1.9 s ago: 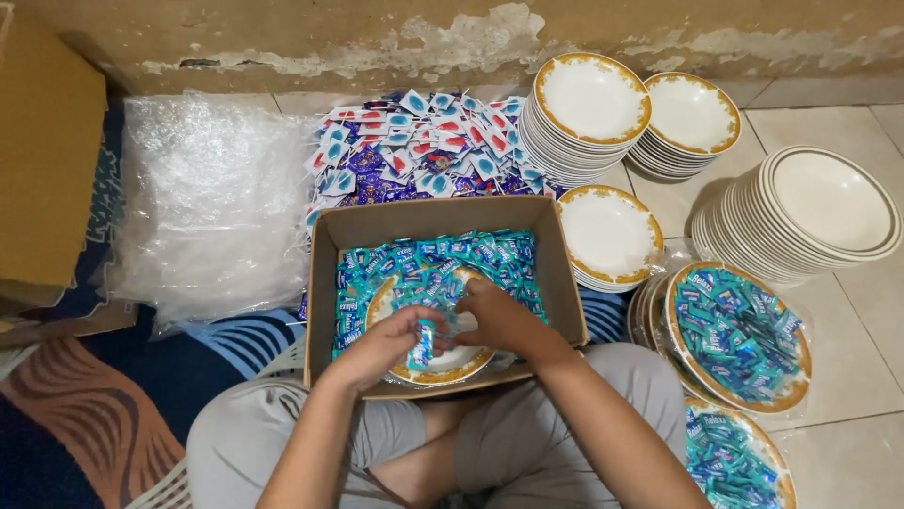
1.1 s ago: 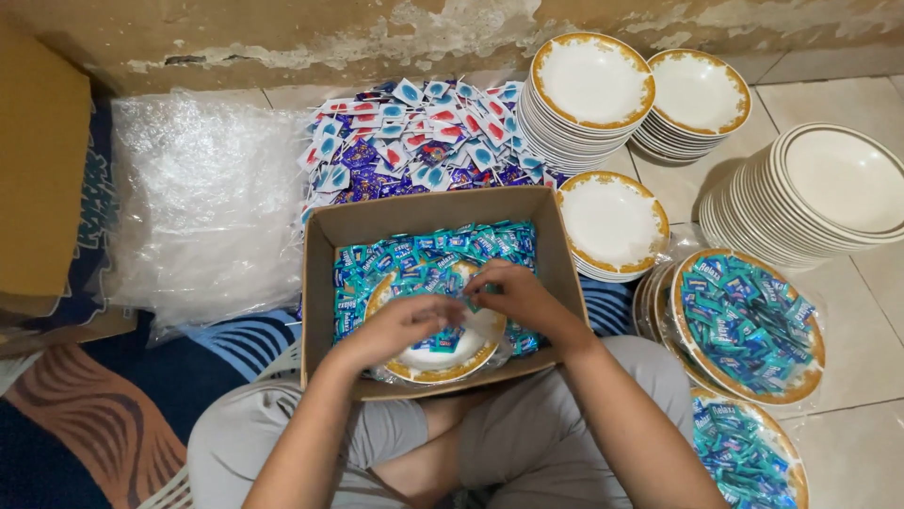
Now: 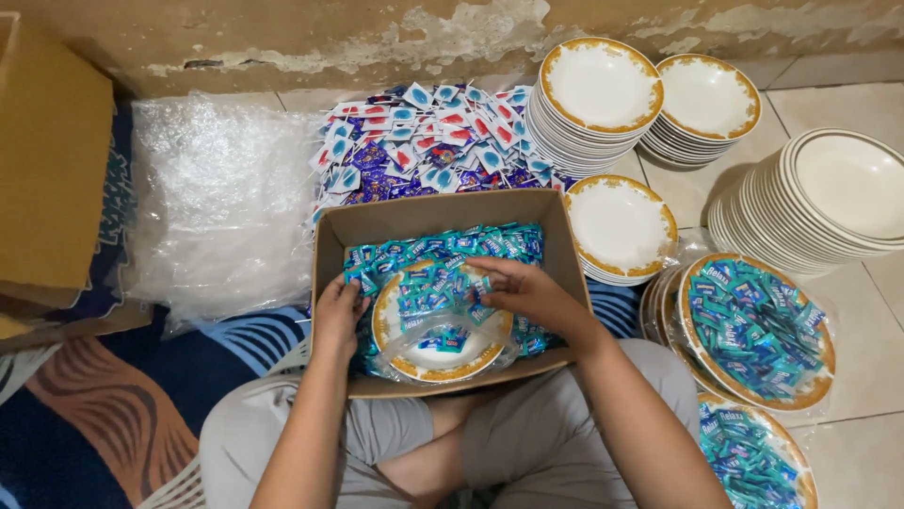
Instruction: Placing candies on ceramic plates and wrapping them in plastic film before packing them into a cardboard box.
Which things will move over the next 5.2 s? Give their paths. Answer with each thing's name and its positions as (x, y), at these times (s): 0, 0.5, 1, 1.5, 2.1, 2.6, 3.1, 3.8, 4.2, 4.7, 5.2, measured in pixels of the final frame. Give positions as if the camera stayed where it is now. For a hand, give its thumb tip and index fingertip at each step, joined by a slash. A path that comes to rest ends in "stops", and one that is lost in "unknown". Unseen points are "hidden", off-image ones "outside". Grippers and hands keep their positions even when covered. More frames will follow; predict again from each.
teal wrapped candies: (479, 284) (443, 353) (440, 352) (440, 352) (440, 352) hidden hidden hidden hidden hidden hidden
teal wrapped candies: (353, 284) (363, 281) (367, 281) (368, 283) (370, 286) (410, 312) (447, 343) (447, 343) (447, 343) (447, 343) hidden
teal wrapped candies: hidden hidden hidden (520, 291) (520, 277) (519, 283) (519, 283) (518, 283) (517, 282) (499, 275) (450, 341)
left hand: (355, 280)/(356, 273) (366, 279)/(365, 269) (365, 282)/(364, 269) (366, 285)/(365, 271) (365, 287)/(363, 272) (408, 325)/(412, 302) (409, 299)/(417, 283) (380, 273)/(384, 267) (371, 277)/(376, 262) (364, 290)/(370, 274) (373, 293)/(380, 276)
right hand: (483, 304)/(465, 264) (460, 345)/(437, 332) (523, 316)/(505, 278) (520, 301)/(518, 289) (523, 294)/(514, 277) (520, 293)/(516, 287) (520, 292)/(516, 283) (521, 290)/(516, 282) (520, 291)/(515, 282) (508, 277)/(498, 267) (464, 347)/(441, 325)

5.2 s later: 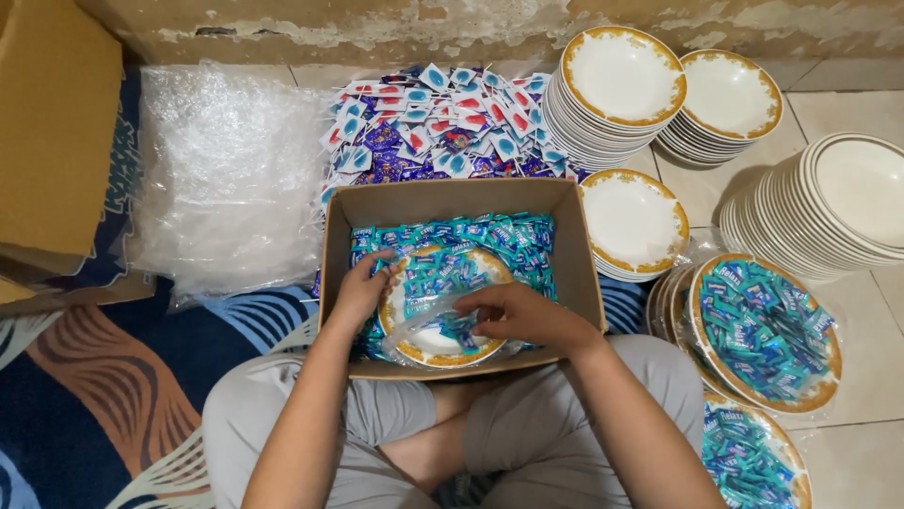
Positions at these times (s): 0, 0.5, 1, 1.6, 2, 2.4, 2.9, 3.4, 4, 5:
teal wrapped candies: (384, 264) (385, 264) (388, 265) (452, 343) (453, 329) (453, 329) (453, 329) hidden hidden hidden
teal wrapped candies: hidden hidden (535, 278) (535, 278) (531, 278) (532, 277) (533, 276) (489, 285) hidden hidden
teal wrapped candies: hidden hidden hidden hidden hidden hidden (415, 235) (386, 250) stops
left hand: (385, 273)/(393, 256) (387, 273)/(393, 253) (393, 277)/(394, 255) (456, 358)/(463, 344) (421, 257)/(434, 250) (421, 245)/(419, 237) (411, 242)/(415, 237) (388, 259)/(386, 248) stops
right hand: (480, 333)/(457, 310) (530, 326)/(525, 295) (535, 287)/(534, 280) (536, 287)/(534, 277) (534, 285)/(532, 275) (536, 284)/(529, 275) (536, 282)/(531, 271) (495, 289)/(485, 277) (439, 356)/(444, 334) (419, 370)/(424, 338)

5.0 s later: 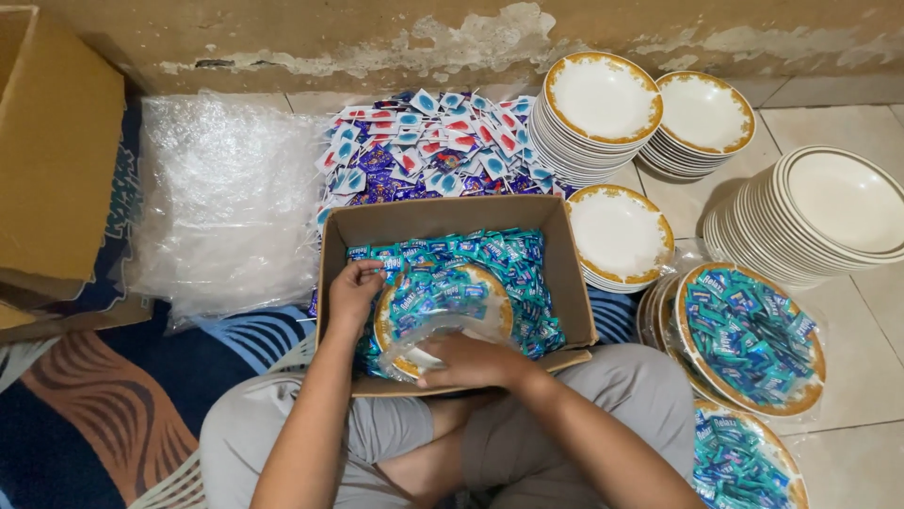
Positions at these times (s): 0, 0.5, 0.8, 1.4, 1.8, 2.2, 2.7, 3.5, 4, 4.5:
teal wrapped candies: (387, 269) (389, 266) (390, 265) (404, 267) (466, 351) (454, 329) (454, 329) hidden hidden hidden
teal wrapped candies: hidden hidden hidden (521, 278) (518, 276) (517, 277) (517, 278) (461, 358) (449, 329) (449, 329)
left hand: (385, 278)/(381, 267) (386, 274)/(382, 263) (388, 273)/(384, 263) (399, 279)/(397, 269) (451, 353)/(456, 343) (436, 281)/(447, 272) (447, 257)/(456, 250) (389, 277)/(385, 265) stops
right hand: (416, 381)/(421, 351) (523, 314)/(508, 285) (524, 330)/(521, 314) (526, 278)/(517, 275) (523, 278)/(517, 273) (521, 278)/(515, 275) (521, 281)/(516, 278) (478, 301)/(472, 304) (527, 326)/(524, 319) (527, 328)/(521, 300)

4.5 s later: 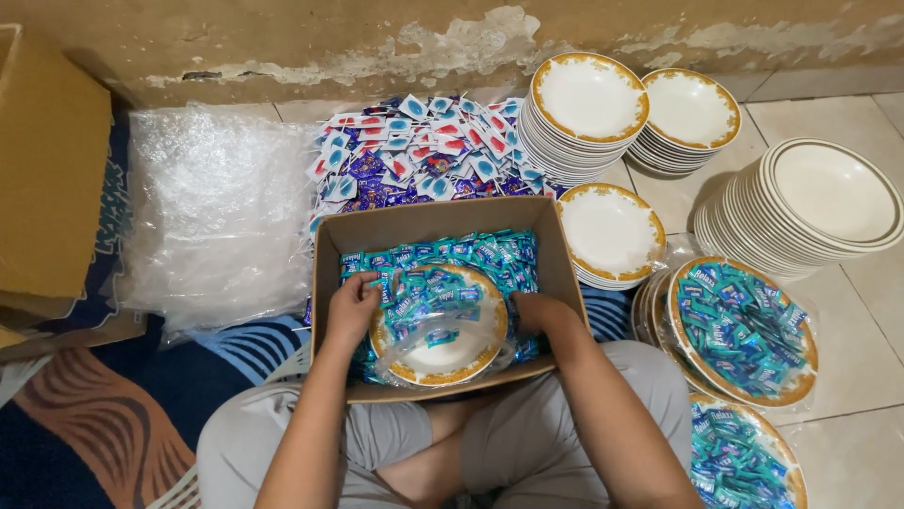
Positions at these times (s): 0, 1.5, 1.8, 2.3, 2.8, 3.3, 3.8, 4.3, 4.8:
teal wrapped candies: (384, 280) (455, 344) (455, 344) (455, 344) hidden hidden hidden hidden hidden
teal wrapped candies: hidden hidden hidden (471, 300) (458, 315) (446, 329) (436, 342) (436, 342) hidden
teal wrapped candies: hidden hidden hidden (370, 287) (376, 289) (379, 288) (377, 288) (381, 283) (432, 331)
left hand: (380, 291)/(377, 280) (372, 306)/(366, 287) (370, 301)/(363, 294) (364, 293)/(364, 279) (371, 295)/(373, 282) (373, 293)/(374, 282) (372, 295)/(375, 284) (377, 291)/(374, 280) (421, 329)/(428, 312)
right hand: (520, 334)/(513, 305) (525, 309)/(519, 302) (528, 295)/(525, 298) (481, 308)/(462, 294) (418, 383)/(412, 369) (450, 338)/(442, 343) (513, 344)/(501, 309) (523, 309)/(514, 299) (516, 293)/(517, 292)

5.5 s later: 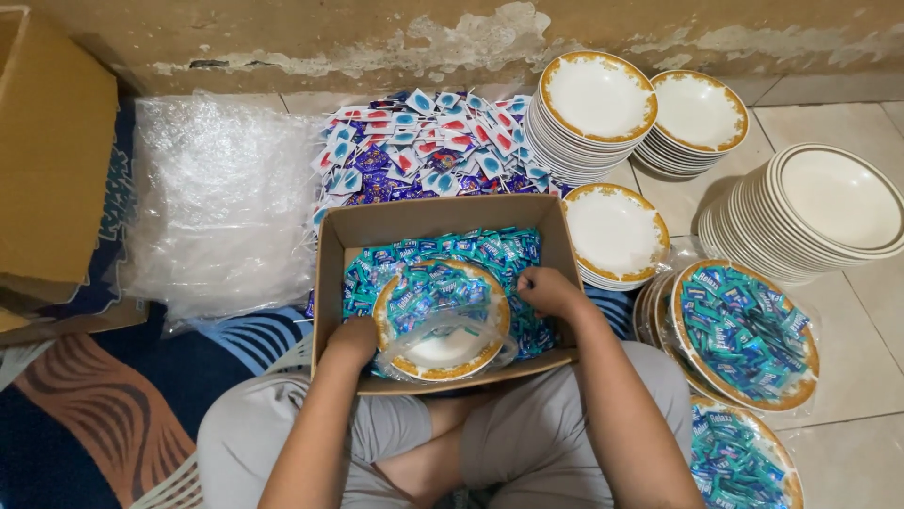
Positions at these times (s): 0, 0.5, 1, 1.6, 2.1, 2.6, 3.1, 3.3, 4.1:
teal wrapped candies: (521, 284) (520, 283) (499, 293) (446, 345) (444, 344) (444, 344) (444, 344) hidden hidden
teal wrapped candies: hidden hidden (370, 289) (374, 289) (376, 289) (375, 289) (418, 303) (458, 341) (444, 343)
left hand: (366, 333)/(368, 333) (359, 312)/(358, 301) (372, 296)/(366, 285) (376, 297)/(371, 285) (376, 296)/(373, 283) (376, 296)/(370, 284) (414, 314)/(420, 294) (453, 353)/(461, 342) (364, 331)/(367, 334)
right hand: (520, 290)/(522, 294) (521, 291)/(523, 293) (500, 301)/(496, 297) (475, 320)/(468, 316) (510, 338)/(502, 315) (525, 302)/(525, 295) stops

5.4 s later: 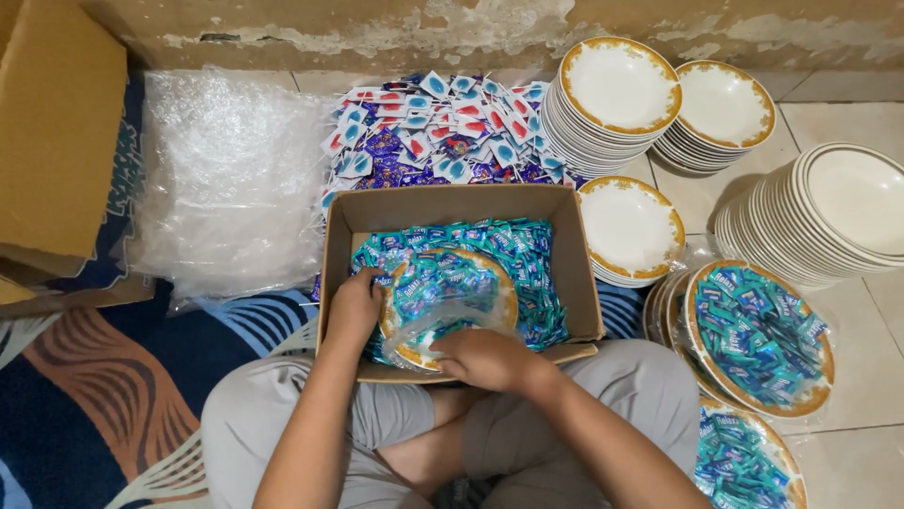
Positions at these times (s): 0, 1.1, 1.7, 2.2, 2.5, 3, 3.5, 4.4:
teal wrapped candies: (383, 280) (384, 276) (402, 274) (451, 323) (451, 323) (451, 323) hidden hidden
teal wrapped candies: hidden hidden (535, 282) (536, 282) (531, 281) (533, 280) (489, 298) (445, 337)
left hand: (376, 289)/(383, 278) (376, 287)/(386, 274) (402, 281)/(407, 258) (431, 297)/(438, 271) (373, 304)/(373, 302) (361, 301)/(363, 298) (383, 287)/(379, 273) (384, 289)/(379, 277)
right hand: (442, 362)/(433, 348) (539, 313)/(534, 297) (541, 291)/(533, 276) (541, 294)/(536, 279) (538, 294)/(532, 279) (538, 290)/(533, 274) (497, 304)/(484, 292) (524, 327)/(519, 297)

